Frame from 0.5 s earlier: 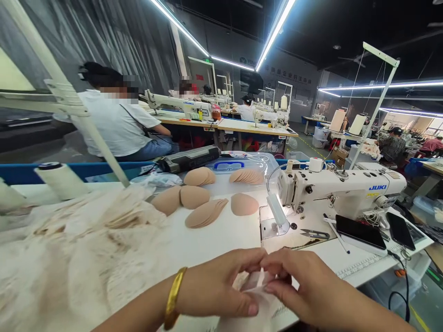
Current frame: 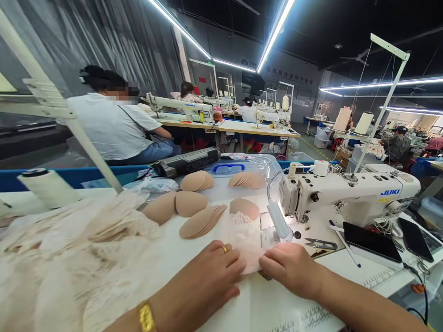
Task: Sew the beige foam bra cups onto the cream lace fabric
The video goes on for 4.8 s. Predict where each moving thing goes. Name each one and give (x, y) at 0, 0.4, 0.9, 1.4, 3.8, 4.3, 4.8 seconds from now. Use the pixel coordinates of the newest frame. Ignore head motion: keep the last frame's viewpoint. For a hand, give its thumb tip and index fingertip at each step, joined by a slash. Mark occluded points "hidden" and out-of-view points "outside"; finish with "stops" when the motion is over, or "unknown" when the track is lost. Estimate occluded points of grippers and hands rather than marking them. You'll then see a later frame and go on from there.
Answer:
cream lace piece with beige foam bra cup: (246, 242) (257, 245) (259, 249) (260, 246) (258, 294) (251, 317) (257, 313)
left hand: (232, 270)/(236, 282) (259, 258)/(263, 273) (268, 255)/(270, 264) (271, 251)/(274, 260) (236, 303)/(240, 275) (248, 296)/(257, 281) (245, 299)/(258, 272)
right hand: (267, 261)/(264, 269) (286, 254)/(278, 261) (289, 253)/(278, 258) (291, 253)/(282, 257) unknown

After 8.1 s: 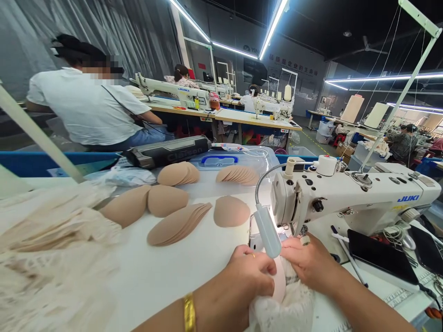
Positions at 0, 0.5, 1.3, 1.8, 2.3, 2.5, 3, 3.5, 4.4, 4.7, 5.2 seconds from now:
cream lace piece with beige foam bra cup: (282, 297) (275, 284) (274, 270) (275, 266) (264, 257) (263, 255) (269, 256) (278, 262) (271, 254) (273, 255) (276, 254)
left hand: (257, 304)/(264, 303) (256, 279)/(252, 289) (262, 268)/(265, 272) (258, 270)/(257, 276) (259, 283)/(260, 265) (261, 294)/(260, 273) (267, 252)/(261, 272) (249, 280)/(260, 285) (251, 260)/(276, 260) (256, 259)/(274, 259) unknown

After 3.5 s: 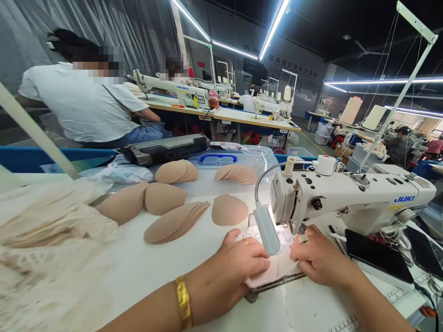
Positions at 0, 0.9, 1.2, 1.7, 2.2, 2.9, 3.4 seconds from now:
cream lace piece with beige foam bra cup: (276, 261) (269, 253) (271, 254) (274, 253) (276, 252) (271, 250) (268, 250)
left hand: (247, 278)/(258, 283) (248, 259)/(274, 258) (254, 257)/(272, 257) unknown
right hand: (305, 256)/(299, 267) (286, 250)/(285, 258) (287, 250)/(283, 254) (293, 243)/(289, 247) (294, 242)/(288, 245) (287, 263)/(282, 273) (288, 253)/(286, 262)

